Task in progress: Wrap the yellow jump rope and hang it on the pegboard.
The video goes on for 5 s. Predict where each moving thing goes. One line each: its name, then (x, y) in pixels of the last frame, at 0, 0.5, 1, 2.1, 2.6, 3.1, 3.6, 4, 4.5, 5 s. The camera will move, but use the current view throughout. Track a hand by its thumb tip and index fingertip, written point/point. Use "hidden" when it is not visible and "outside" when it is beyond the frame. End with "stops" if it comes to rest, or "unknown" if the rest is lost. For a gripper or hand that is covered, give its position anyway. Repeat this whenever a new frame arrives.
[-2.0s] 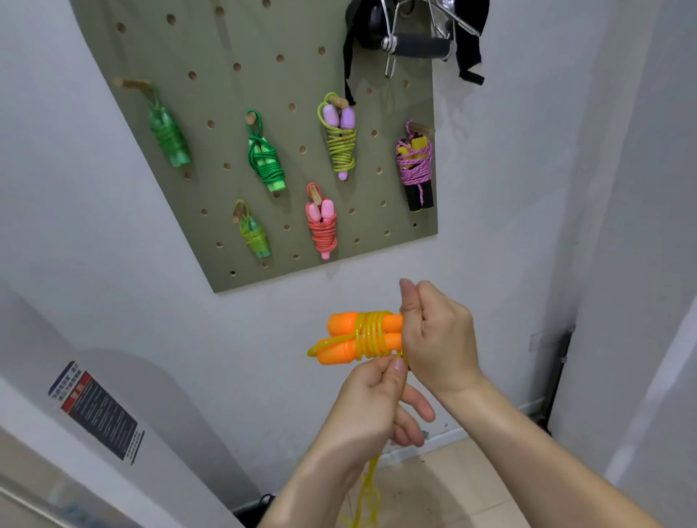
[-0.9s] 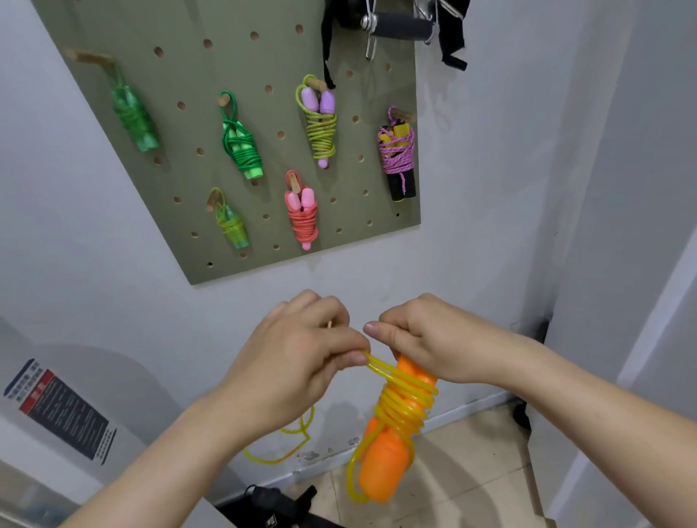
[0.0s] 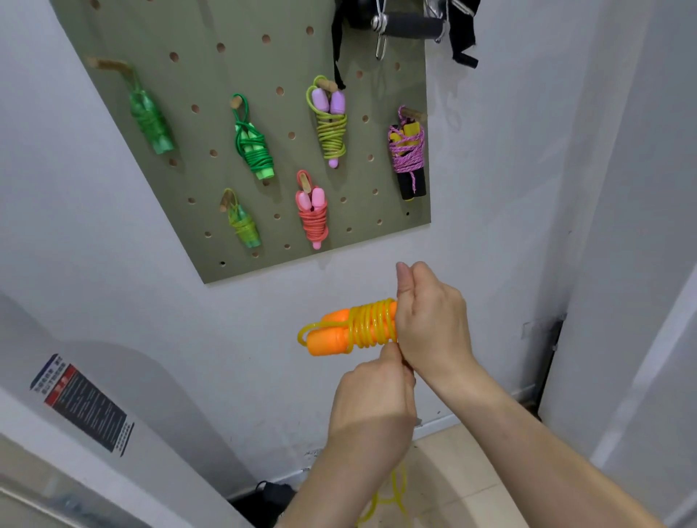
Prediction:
yellow jump rope with orange handles: (371, 324) (353, 326) (382, 374) (369, 342) (385, 380) (401, 414) (389, 388) (376, 361) (354, 347) (359, 378)
left hand: (403, 362)/(406, 360) (383, 354)/(395, 371) (365, 374)/(378, 361) (403, 378)/(409, 363) (373, 365)/(371, 367) (400, 406)/(375, 403) (364, 355)/(374, 345) (376, 336)/(387, 333) (349, 342)/(349, 370) (357, 392)/(354, 400)
right hand: (402, 266)/(412, 296) (373, 321)/(382, 316) (396, 362)/(388, 356) (396, 309)/(395, 311) (391, 348)/(386, 347) (401, 363)/(402, 372) (401, 334)/(400, 348) (390, 300)/(384, 314) (384, 327)/(381, 332) (352, 418)/(323, 364)

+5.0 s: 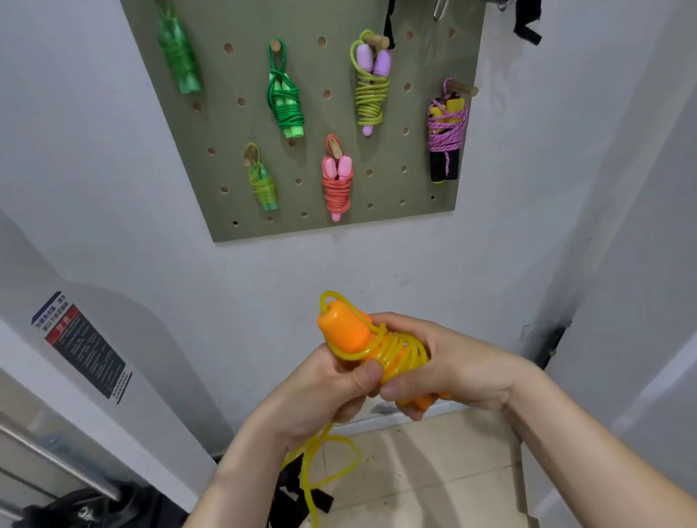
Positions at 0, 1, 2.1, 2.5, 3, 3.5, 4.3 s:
yellow jump rope with orange handles: (392, 355) (517, 253) (445, 289) (427, 392) (445, 348) (428, 341) (415, 375)
left hand: (396, 368)/(386, 377) (374, 399)/(380, 399) (427, 326)/(416, 334) (442, 368)/(420, 344) (408, 340)/(418, 351) (386, 383)/(382, 377) (432, 333)/(396, 354)
right hand: (379, 396)/(350, 336) (490, 263)/(521, 248) (450, 311)/(453, 272) (442, 410)/(418, 372) (431, 301)/(439, 353) (439, 315)/(444, 318) (413, 448)/(414, 311)

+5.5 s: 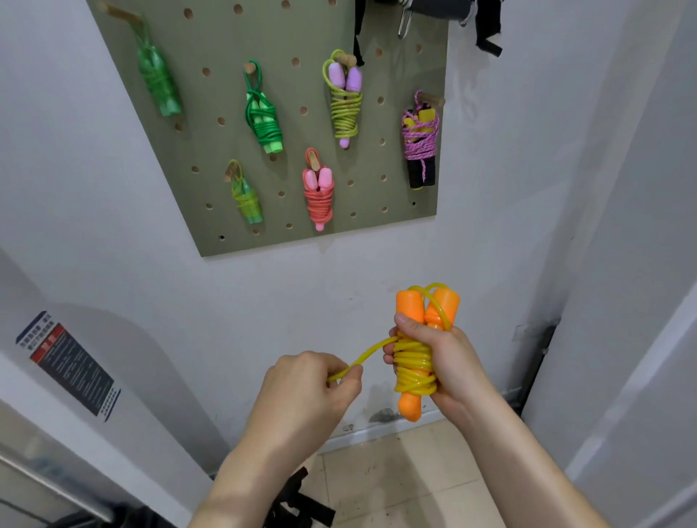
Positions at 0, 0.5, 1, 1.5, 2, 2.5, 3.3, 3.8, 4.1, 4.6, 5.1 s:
yellow jump rope with orange handles: (416, 359) (404, 390) (399, 385) (408, 381) (403, 375) (415, 393) (374, 411) (373, 381) (361, 391) (386, 393) (394, 429)
left hand: (362, 359)/(347, 383) (402, 381)/(409, 347) (396, 339)/(382, 357) (394, 344)/(388, 376) (395, 331)/(369, 363) (402, 342)/(393, 339) (364, 365)/(350, 377) (355, 329)/(357, 332) (330, 345)/(335, 349) (381, 362)/(362, 374) (390, 367)/(374, 382)
right hand: (393, 319)/(392, 331) (380, 358)/(382, 362) (405, 308)/(374, 340) (428, 308)/(391, 311) (419, 316)/(387, 317) (440, 324)/(394, 314) (390, 338)/(367, 366) (371, 364)/(362, 364) (357, 374)/(375, 398) (376, 330)/(374, 375) (379, 353)/(358, 388)

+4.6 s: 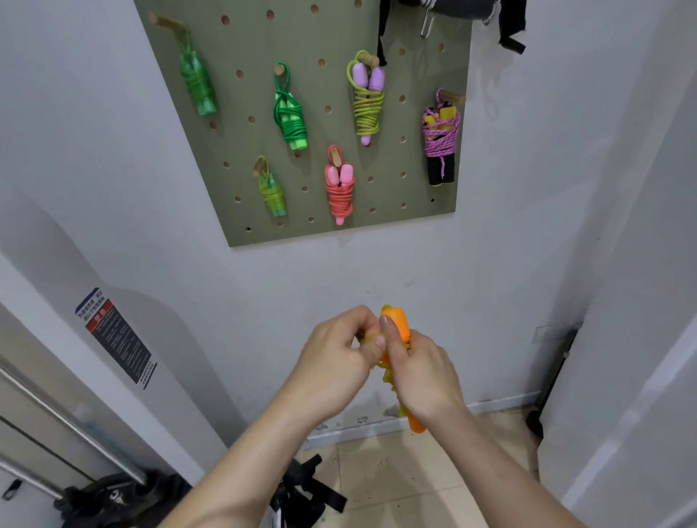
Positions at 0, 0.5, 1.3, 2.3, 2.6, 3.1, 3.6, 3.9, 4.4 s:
yellow jump rope with orange handles: (391, 365) (396, 400) (288, 345) (270, 76) outside outside outside outside outside
left hand: (389, 341)/(371, 350) (397, 345)/(382, 358) (310, 247)/(303, 255) outside outside outside outside outside (210, 114)/(230, 117)
right hand: (387, 314)/(385, 356) (389, 336)/(369, 369) (295, 264)/(283, 282) outside/(233, 9) outside outside outside outside (236, 164)/(235, 167)

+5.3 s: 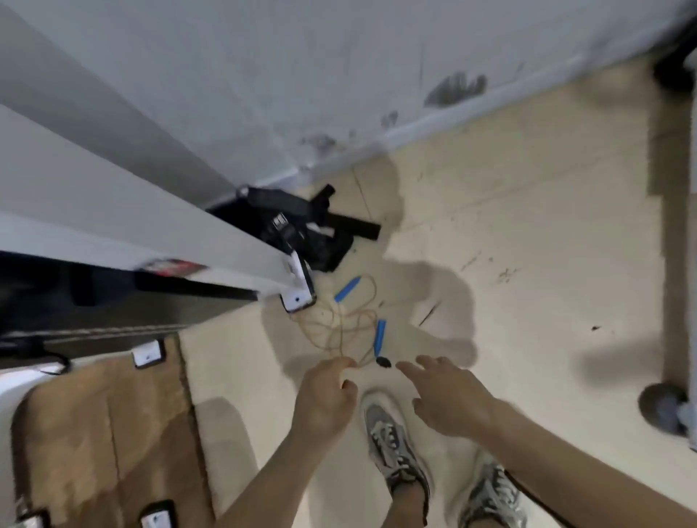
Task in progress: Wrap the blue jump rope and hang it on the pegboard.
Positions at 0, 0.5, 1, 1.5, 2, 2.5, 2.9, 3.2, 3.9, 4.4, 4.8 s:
left hand: (347, 379)/(351, 360) (352, 341)/(342, 314) (355, 296)/(367, 289) unknown
right hand: (416, 391)/(394, 352) (387, 380)/(367, 350) (367, 329)/(361, 311) unknown

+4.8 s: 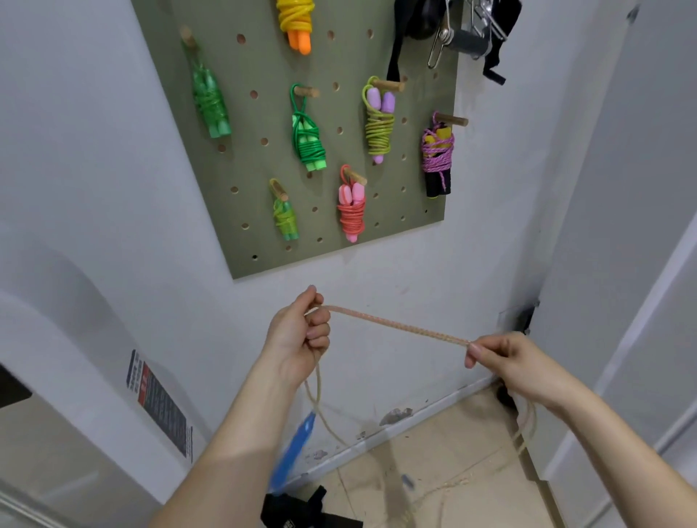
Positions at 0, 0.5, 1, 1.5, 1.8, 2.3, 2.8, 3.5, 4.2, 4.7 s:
jump rope with blue handles and tan cord: (348, 337) (415, 418) (406, 428) (432, 311) (450, 263) (441, 276) (440, 302) (437, 287) (432, 289) (437, 307)
left hand: (319, 290)/(321, 302) (432, 414)/(419, 440) (405, 358)/(413, 338) (438, 304)/(419, 329) (431, 265)/(432, 283) (443, 267)/(435, 288) (423, 289)/(433, 294) (387, 300)/(397, 308) (439, 248)/(439, 265) (422, 271)/(424, 279)
right hand: (466, 346)/(469, 373) (406, 320)/(408, 332) (401, 330)/(378, 351) (469, 262)/(466, 282) (497, 261)/(491, 273) (446, 263)/(449, 274) (490, 254)/(489, 257) (491, 257)/(488, 258) (459, 256)/(463, 269) (442, 308)/(427, 308)

